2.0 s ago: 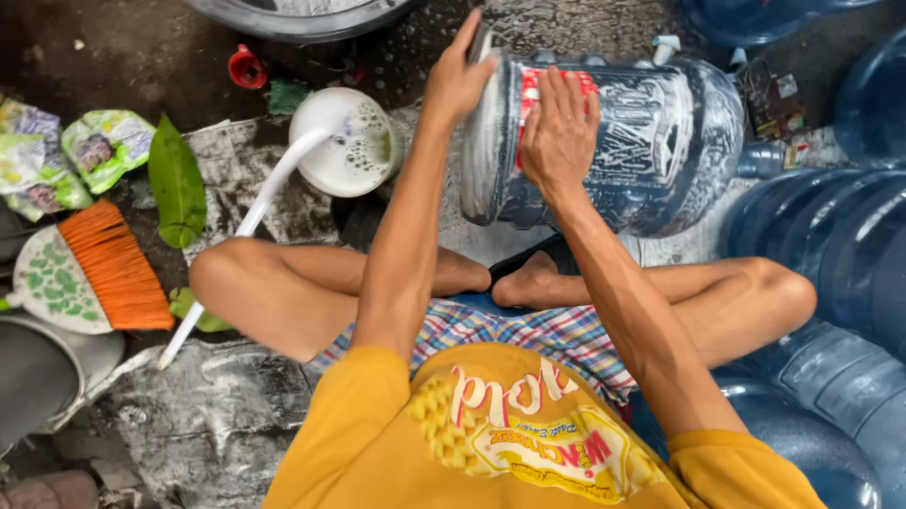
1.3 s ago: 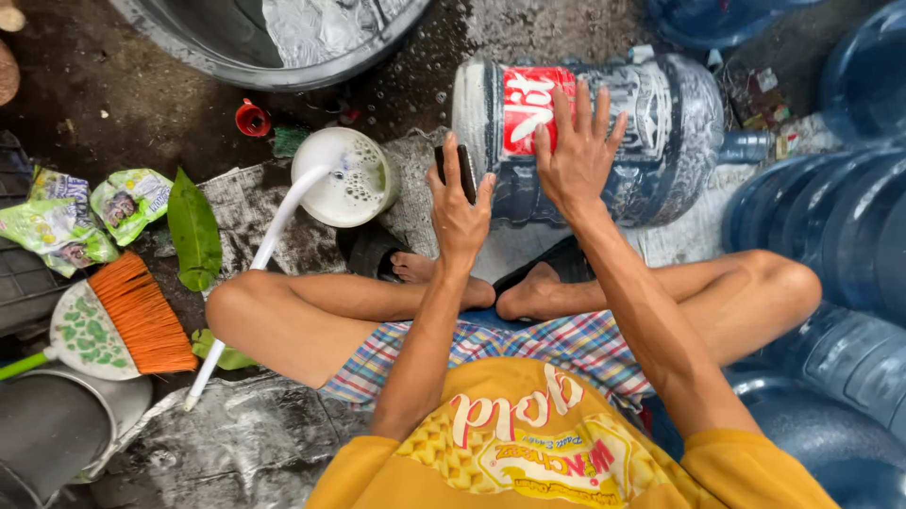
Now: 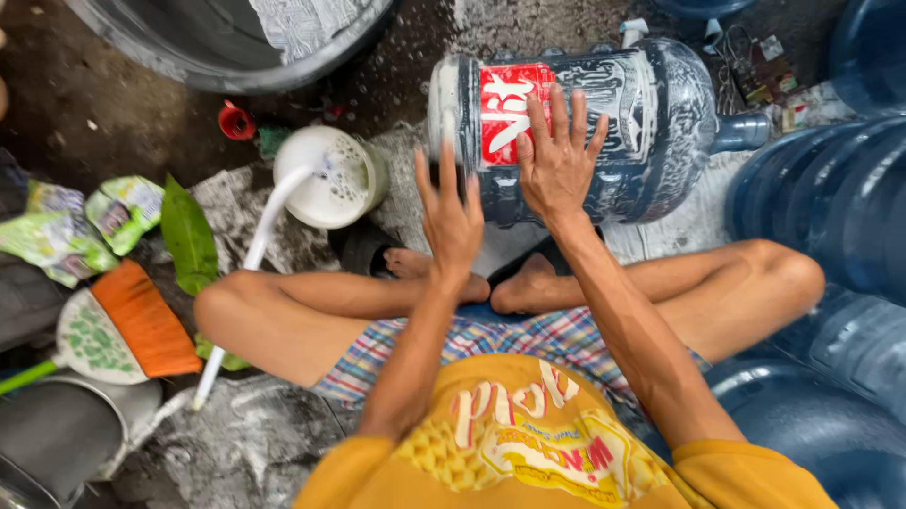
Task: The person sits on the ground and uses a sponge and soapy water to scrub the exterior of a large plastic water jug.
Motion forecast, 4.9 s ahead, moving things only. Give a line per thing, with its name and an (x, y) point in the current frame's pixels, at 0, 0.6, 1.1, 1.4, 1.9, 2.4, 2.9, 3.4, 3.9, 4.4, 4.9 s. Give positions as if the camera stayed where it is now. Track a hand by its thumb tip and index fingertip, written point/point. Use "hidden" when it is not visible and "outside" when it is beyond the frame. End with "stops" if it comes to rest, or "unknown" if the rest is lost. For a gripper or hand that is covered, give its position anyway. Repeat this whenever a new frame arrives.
soapy blue water jug with red Vit label: (578, 136) (570, 150) (573, 119) (570, 122) (569, 142) (575, 130) (573, 125) (573, 126) (576, 110) (575, 105) (575, 116)
small dark scrub brush with white bristles: (447, 170) (435, 121) (426, 146) (433, 183) (449, 83) (445, 94) (438, 92) (422, 141) (426, 149) (437, 182) (443, 206)
left hand: (477, 173)/(449, 137) (475, 144)/(414, 81) (463, 158)/(405, 104) (460, 187)/(417, 147) (470, 95)/(454, 49) (466, 111)/(450, 60) (461, 116)/(431, 67) (453, 151)/(420, 108) (455, 149)/(431, 116) (464, 176)/(439, 157) (464, 198)/(439, 176)
right hand: (522, 127)/(535, 87) (749, 133)/(728, 130) (727, 127)/(698, 109) (711, 110)/(772, 110) (501, 117)/(514, 75) (509, 114)/(521, 77) (509, 117)/(521, 79) (512, 97)/(520, 64) (513, 68)/(523, 35) (512, 46)/(518, 24) (512, 55)/(519, 29)

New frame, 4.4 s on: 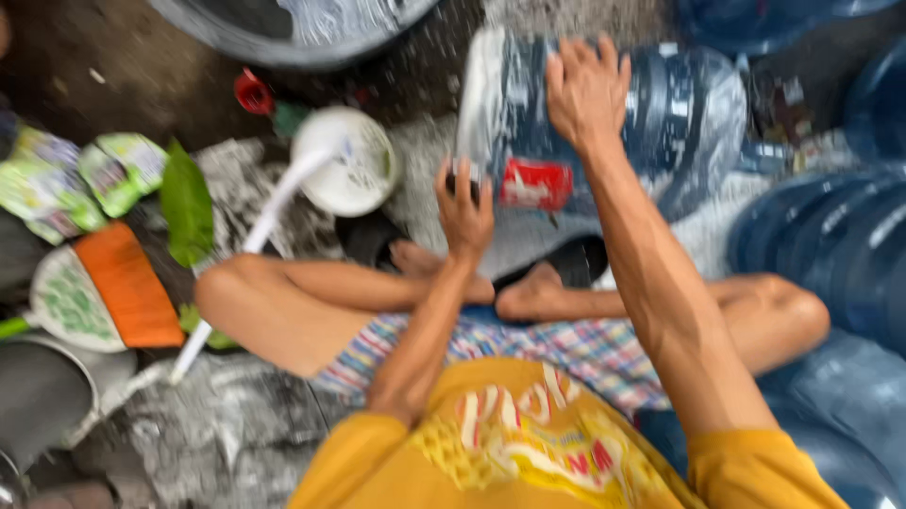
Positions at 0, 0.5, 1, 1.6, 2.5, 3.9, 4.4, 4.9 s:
soapy blue water jug with red Vit label: (609, 127) (609, 138) (605, 164) (600, 174) (599, 172) (592, 165) (606, 153) (608, 163)
small dark scrub brush with white bristles: (463, 185) (466, 210) (468, 180) (461, 205) (460, 207) (452, 194) (469, 204) (470, 218)
left hand: (490, 183)/(470, 161) (487, 205)/(468, 180) (492, 184)/(469, 150) (487, 206)/(456, 176) (487, 208)/(455, 180) (483, 197)/(442, 151) (492, 210)/(459, 170) (489, 220)/(460, 184)
right hand: (557, 60)/(564, 39) (557, 69)/(565, 44) (543, 130)/(560, 97) (542, 157)/(552, 125) (545, 161)/(551, 130) (728, 159)/(722, 166) (751, 166)/(748, 168) (526, 136)/(547, 94)

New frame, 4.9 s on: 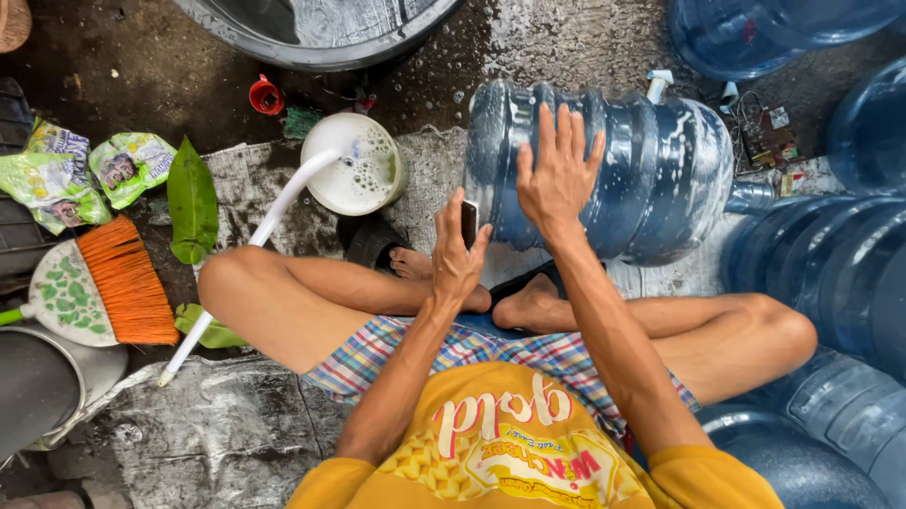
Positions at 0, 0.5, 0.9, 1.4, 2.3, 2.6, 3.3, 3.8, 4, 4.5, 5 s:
soapy blue water jug with red Vit label: (602, 174) (597, 174) (600, 176) (603, 179) (606, 181) (606, 172) (577, 185) (557, 182) (559, 184) (573, 161) (599, 157)
small dark scrub brush with white bristles: (469, 223) (504, 66) (480, 119) (457, 194) (501, 85) (494, 145) (460, 167) (470, 192) (479, 105) (467, 131) (491, 153)
left hand: (487, 226)/(460, 190) (508, 92)/(491, 48) (500, 129)/(474, 83) (486, 185)/(445, 146) (512, 95)/(496, 55) (515, 164)/(497, 113) (458, 158)/(452, 146) (475, 177)/(470, 171) (481, 123)/(472, 100) (467, 140)/(466, 121) (514, 162)/(499, 127)
right hand: (524, 146)/(545, 107) (531, 172)/(549, 132) (531, 173)/(546, 134) (532, 177)/(545, 137) (575, 169)/(575, 141) (576, 175)/(575, 145) (572, 182)/(571, 155) (580, 185)/(579, 155) (578, 182)/(578, 152) (587, 149)/(581, 123) (590, 118)/(585, 98)

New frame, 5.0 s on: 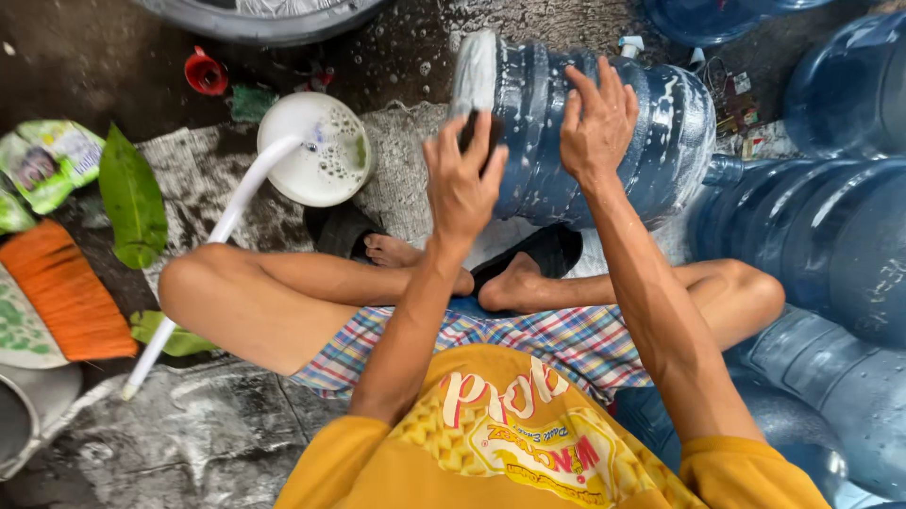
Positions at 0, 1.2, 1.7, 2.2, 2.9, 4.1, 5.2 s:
soapy blue water jug with red Vit label: (583, 133) (590, 142) (592, 136) (596, 140) (595, 141) (585, 118) (589, 110)
small dark scrub brush with white bristles: (476, 134) (533, 53) (533, 78) (565, 27) (541, 72) (520, 184) (521, 187)
left hand: (500, 143)/(484, 106) (541, 73)/(534, 22) (543, 109)/(544, 55) (560, 56)/(560, 15) (547, 98)/(556, 36) (530, 183)/(541, 156) (512, 190)/(534, 169)
right hand: (574, 91)/(568, 69) (621, 130)/(633, 96) (622, 115)/(647, 78) (621, 148)/(632, 114) (620, 136)/(632, 102) (621, 53)/(623, 30) (623, 51)/(625, 28)

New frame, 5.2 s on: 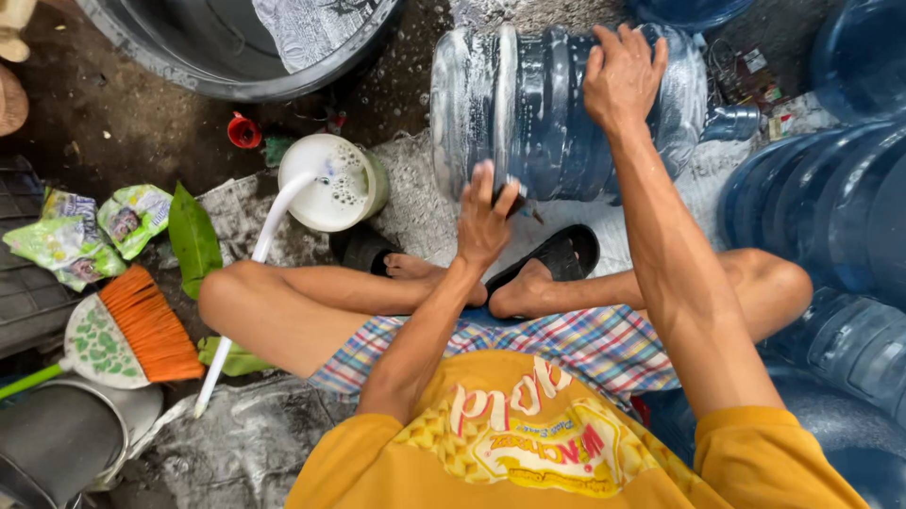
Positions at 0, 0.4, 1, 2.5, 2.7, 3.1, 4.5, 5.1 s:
soapy blue water jug with red Vit label: (572, 115) (567, 138) (568, 154) (561, 124) (563, 123) (563, 122) (563, 128) (556, 132)
small dark scrub brush with white bristles: (505, 197) (505, 122) (532, 126) (536, 86) (519, 217) (436, 194) (586, 123) (582, 108)
left hand: (501, 201)/(512, 177) (519, 145)/(506, 90) (554, 133)/(527, 88) (554, 102)/(549, 63) (499, 230)/(531, 220) (436, 208)/(452, 192) (592, 142)/(610, 100) (578, 125)/(602, 70)
right hand: (594, 54)/(594, 33) (594, 103)/(595, 77) (594, 144)/(591, 115) (589, 71)/(579, 52) (588, 65)/(578, 51) (596, 54)/(586, 38) (669, 126)/(702, 106) (703, 110)/(675, 120)

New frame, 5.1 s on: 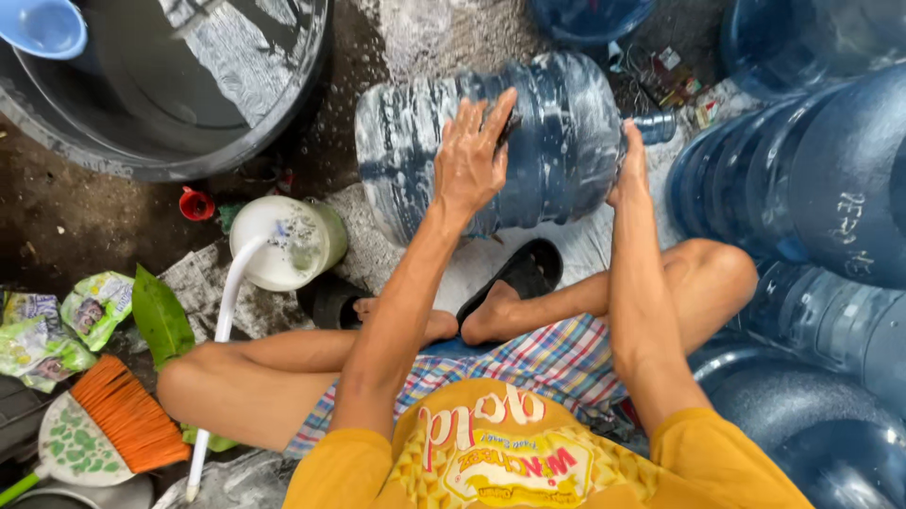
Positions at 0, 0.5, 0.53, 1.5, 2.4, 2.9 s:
soapy blue water jug with red Vit label: (495, 148) (492, 167) (491, 166) (480, 195) (482, 163) (444, 193)
small dark scrub brush with white bristles: (503, 127) (398, 199) (383, 197) (370, 181) (384, 121) (392, 89)
left hand: (504, 142)/(511, 89) (415, 195)/(386, 163) (401, 192)/(366, 162) (389, 178)/(362, 143) (402, 131)/(363, 87) (400, 98)/(388, 58)
right hand: (626, 107)/(606, 119) (658, 125)/(657, 115) (665, 128)/(664, 115) (677, 159)/(671, 137) (666, 114)/(692, 95) (608, 147)/(620, 111)

